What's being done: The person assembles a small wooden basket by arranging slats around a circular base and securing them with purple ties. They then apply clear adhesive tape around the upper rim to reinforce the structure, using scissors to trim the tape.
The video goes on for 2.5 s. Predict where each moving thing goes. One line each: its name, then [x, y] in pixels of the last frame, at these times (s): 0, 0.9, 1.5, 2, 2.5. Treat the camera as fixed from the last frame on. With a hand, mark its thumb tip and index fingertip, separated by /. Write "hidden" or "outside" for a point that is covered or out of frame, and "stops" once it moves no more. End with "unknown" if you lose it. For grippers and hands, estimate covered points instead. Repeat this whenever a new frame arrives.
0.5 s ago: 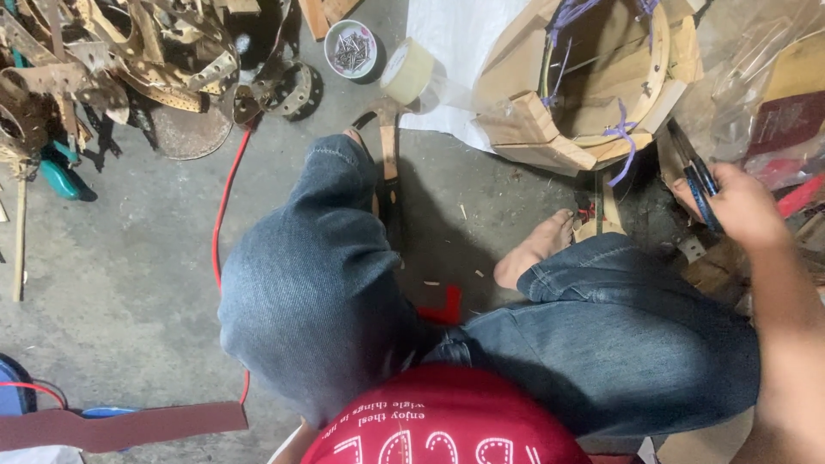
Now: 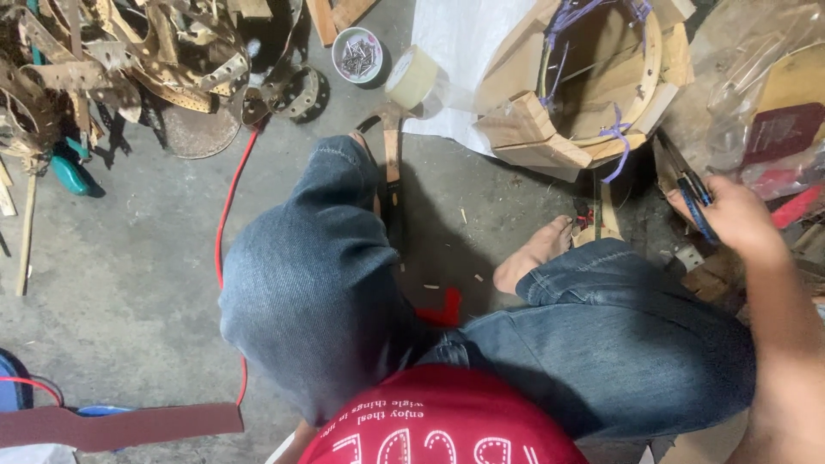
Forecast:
wooden slat basket with purple ties: [590, 75] [590, 75] [532, 101] [527, 111] [542, 93]
blue-handled scissors: [687, 183] [680, 190] [658, 129] [640, 122] [630, 113]
left hand: [306, 461]/[303, 459] [454, 153]/[450, 181] [466, 155]/[462, 148] [482, 136]/[473, 135] [444, 150]/[431, 142]
right hand: [668, 197]/[692, 191] [665, 212]/[686, 216] [634, 146]/[647, 152] [629, 141]/[635, 152] [618, 141]/[629, 149]

